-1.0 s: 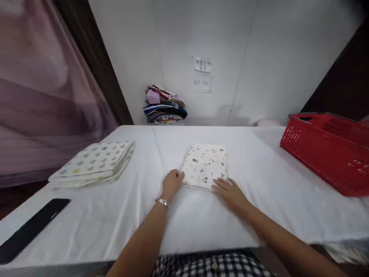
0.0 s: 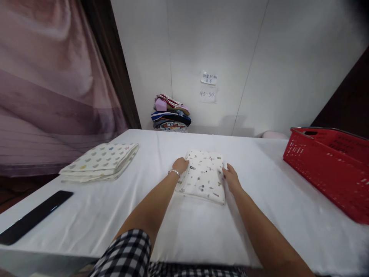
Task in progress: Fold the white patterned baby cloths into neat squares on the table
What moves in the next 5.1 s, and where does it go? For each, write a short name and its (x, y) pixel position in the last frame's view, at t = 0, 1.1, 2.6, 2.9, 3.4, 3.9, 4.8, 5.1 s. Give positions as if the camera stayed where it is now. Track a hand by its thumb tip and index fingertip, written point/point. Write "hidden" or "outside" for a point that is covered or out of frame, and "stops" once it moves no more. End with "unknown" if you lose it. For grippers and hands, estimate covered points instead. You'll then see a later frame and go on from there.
left hand: (188, 161)/(186, 164) (190, 153)/(188, 155) (191, 150)/(190, 152) (189, 150)/(189, 152) (200, 161)/(196, 155) (192, 160)/(189, 154) (181, 179)/(180, 176) (187, 196)/(187, 189)
right hand: (223, 167)/(226, 163) (218, 170)/(220, 165) (218, 171)/(218, 166) (218, 171)/(218, 166) (217, 171)/(218, 166) (218, 171)/(217, 166) (210, 201)/(205, 192) (211, 204)/(205, 194)

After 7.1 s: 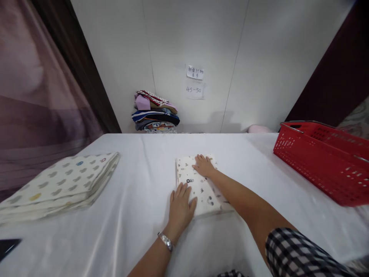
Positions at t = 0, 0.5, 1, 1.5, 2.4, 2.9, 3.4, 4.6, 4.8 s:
folded white baby cloth with small colorful prints: (200, 182) (200, 182) (201, 182) (207, 186) (213, 182) (213, 180) (213, 180) (212, 180) (215, 182)
left hand: (193, 198)/(191, 188) (194, 199)/(192, 188) (194, 198)/(192, 188) (205, 206)/(203, 195) (184, 168)/(182, 171) (182, 166)/(178, 168) (181, 166)/(177, 167) (179, 166)/(179, 165) (178, 174)/(177, 174)
right hand: (194, 165)/(195, 158) (202, 163)/(203, 157) (219, 188)/(220, 175) (235, 186)/(229, 179) (200, 220)/(198, 213) (201, 225)/(194, 218) (202, 225)/(193, 219) (207, 223)/(194, 214) (222, 227)/(207, 222)

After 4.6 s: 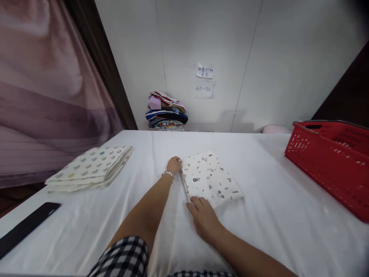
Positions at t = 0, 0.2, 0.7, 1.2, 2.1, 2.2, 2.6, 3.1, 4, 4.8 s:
folded white baby cloth with small colorful prints: (209, 177) (211, 179) (210, 183) (212, 183) (206, 173) stops
left hand: (180, 161)/(181, 160) (178, 168)/(178, 168) (178, 172)/(178, 170) (193, 179)/(195, 172) (177, 171)/(179, 166) (176, 174)/(176, 167) (187, 184)/(190, 178) (186, 183)/(190, 182) (197, 185)/(201, 185) (196, 185)/(201, 184)
right hand: (198, 215)/(187, 205) (211, 221)/(198, 214) (217, 233)/(204, 221) (215, 239)/(206, 227) (230, 185)/(231, 173) (231, 178)/(229, 168) (210, 192)/(208, 190) (212, 191)/(208, 191) (215, 191)/(209, 190) (215, 192)/(212, 194)

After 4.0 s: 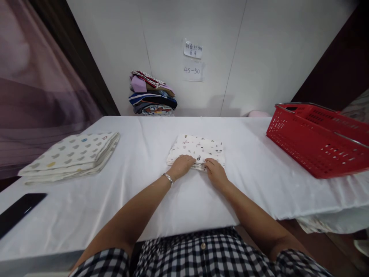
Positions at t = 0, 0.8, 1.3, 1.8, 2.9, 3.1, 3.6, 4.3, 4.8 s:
left hand: (192, 163)/(195, 163) (190, 164)/(195, 163) (182, 164)/(186, 162) (172, 157)/(172, 157) (183, 169)/(183, 164) (176, 168)/(175, 170) (179, 170)/(179, 173) stops
right hand: (208, 167)/(203, 167) (208, 167)/(206, 170) (210, 169)/(205, 168) (215, 175)/(208, 169) (199, 167)/(196, 166) (193, 169)/(190, 169) (185, 169)/(182, 171) (183, 168)/(181, 171) (182, 172)/(179, 170)

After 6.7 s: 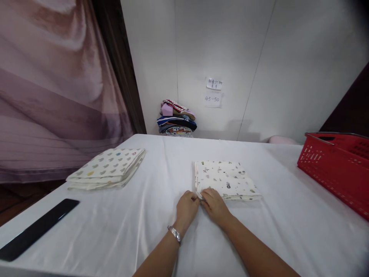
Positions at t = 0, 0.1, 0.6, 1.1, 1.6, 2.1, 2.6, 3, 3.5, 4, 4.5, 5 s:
left hand: (196, 200)/(198, 202) (196, 200)/(198, 203) (195, 194)/(197, 197) (200, 193)/(198, 194) (205, 196)/(201, 193) (202, 204)/(198, 187) (203, 202)/(198, 187) (205, 203)/(199, 189) (206, 200)/(195, 189) (204, 199)/(193, 190) (204, 194)/(201, 180) (219, 207)/(218, 196)
right hand: (203, 200)/(199, 197) (202, 203)/(199, 196) (205, 198)/(201, 192) (206, 196)/(203, 192) (209, 196)/(206, 191) (209, 202)/(202, 194) (210, 201)/(204, 190) (212, 196)/(208, 185) (208, 203)/(200, 195) (230, 208)/(225, 197) (259, 191)/(257, 186) (258, 182)/(258, 174)

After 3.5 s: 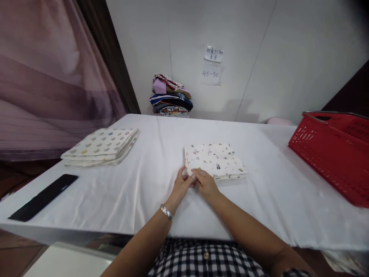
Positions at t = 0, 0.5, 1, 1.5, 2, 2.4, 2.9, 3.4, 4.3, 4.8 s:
folded white baby cloth with small colorful prints: (213, 161) (211, 160) (211, 160) (218, 162) (221, 161) (220, 160) (219, 160) (219, 160) (223, 155) (224, 154)
left hand: (195, 175)/(186, 166) (194, 174)/(184, 166) (193, 170)/(191, 158) (207, 180)/(207, 172) (186, 154)/(191, 150) (188, 152)/(193, 151) (186, 153)/(190, 153) (187, 154)/(194, 152) (196, 163)/(202, 158) (202, 163)/(205, 164)
right hand: (196, 178)/(189, 171) (216, 182)/(213, 173) (246, 167)/(245, 164) (246, 160)/(248, 153) (207, 172)/(204, 170) (203, 180)/(202, 176) (204, 182)/(201, 175) (207, 186)/(201, 176) (226, 176)/(223, 175) (221, 172)/(220, 174)

